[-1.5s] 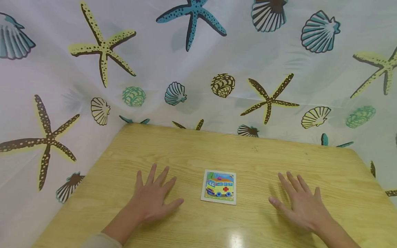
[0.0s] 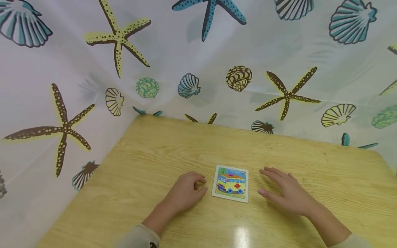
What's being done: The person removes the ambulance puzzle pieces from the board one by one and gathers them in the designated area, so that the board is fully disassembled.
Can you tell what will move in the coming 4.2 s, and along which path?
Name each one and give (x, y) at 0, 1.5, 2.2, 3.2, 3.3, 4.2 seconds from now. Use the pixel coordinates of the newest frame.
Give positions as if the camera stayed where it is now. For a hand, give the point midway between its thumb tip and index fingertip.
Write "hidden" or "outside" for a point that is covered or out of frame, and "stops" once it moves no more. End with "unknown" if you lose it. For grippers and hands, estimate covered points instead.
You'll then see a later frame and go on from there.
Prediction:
left hand: (196, 179) (206, 178) stops
right hand: (243, 174) (214, 169) (208, 170) stops

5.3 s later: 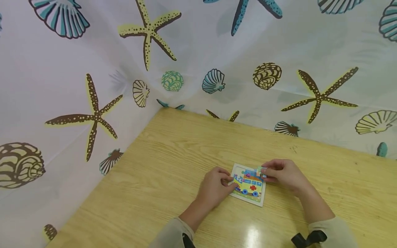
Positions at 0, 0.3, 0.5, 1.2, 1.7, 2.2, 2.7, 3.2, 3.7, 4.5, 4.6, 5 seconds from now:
green tree puzzle piece: (261, 172) (270, 177) (274, 178) (275, 180) stops
blue puzzle piece with red siren: (249, 174) (249, 174) (249, 174) (249, 174) (249, 174) (249, 174) (247, 172) (247, 173) (248, 173) (261, 173) (263, 173) (279, 175)
right hand: (245, 164) (253, 168) (258, 171) (258, 172) (248, 167) (238, 167) (229, 169) (229, 169) (231, 166) (246, 165) (249, 165) (261, 167)

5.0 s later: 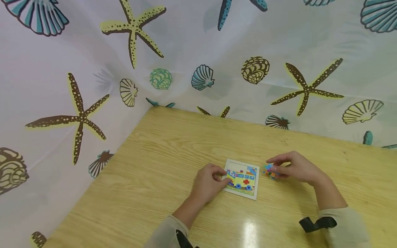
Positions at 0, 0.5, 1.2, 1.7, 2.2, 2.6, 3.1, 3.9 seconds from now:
blue puzzle piece with red siren: (270, 169) (281, 173) (285, 177) (286, 178) stops
right hand: (253, 161) (261, 165) (264, 170) (265, 172) (263, 165) (254, 166) (242, 166) (234, 169)

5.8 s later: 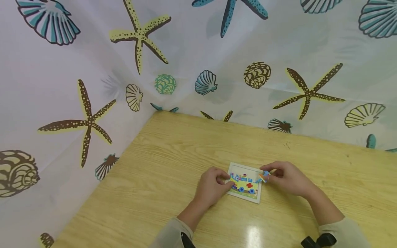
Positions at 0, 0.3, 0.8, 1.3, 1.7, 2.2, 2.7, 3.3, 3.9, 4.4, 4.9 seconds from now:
blue and orange corner puzzle piece: (264, 176) (270, 178) (288, 177) (301, 178) (310, 183) (314, 187) stops
right hand: (246, 168) (252, 170) (269, 170) (279, 170) (285, 175) (293, 180) (293, 173) (274, 168) (256, 165) (242, 166) (232, 170)

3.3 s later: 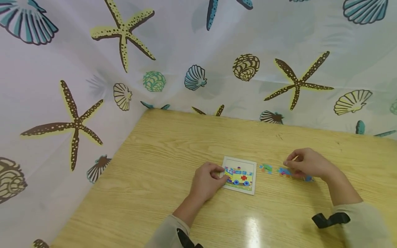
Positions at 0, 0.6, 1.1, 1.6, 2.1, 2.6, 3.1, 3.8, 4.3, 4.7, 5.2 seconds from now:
blue and yellow windshield puzzle piece: (230, 172) (230, 172) (230, 172) (230, 172) (230, 172) (229, 170) (229, 172) (228, 171) (233, 172) (242, 175) (260, 180)
right hand: (266, 160) (248, 158) (235, 160) (225, 164) (218, 166) (218, 167) (219, 165) (216, 164) (221, 165) (229, 169) (244, 173)

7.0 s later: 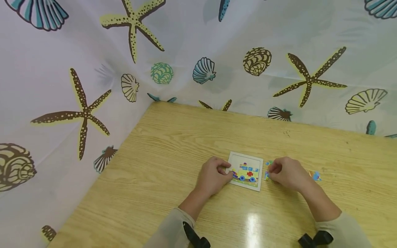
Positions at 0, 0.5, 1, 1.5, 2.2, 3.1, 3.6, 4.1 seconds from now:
right hand: (251, 170) (244, 161) (231, 160) (229, 162) (230, 162) (231, 162) (234, 160) (239, 164)

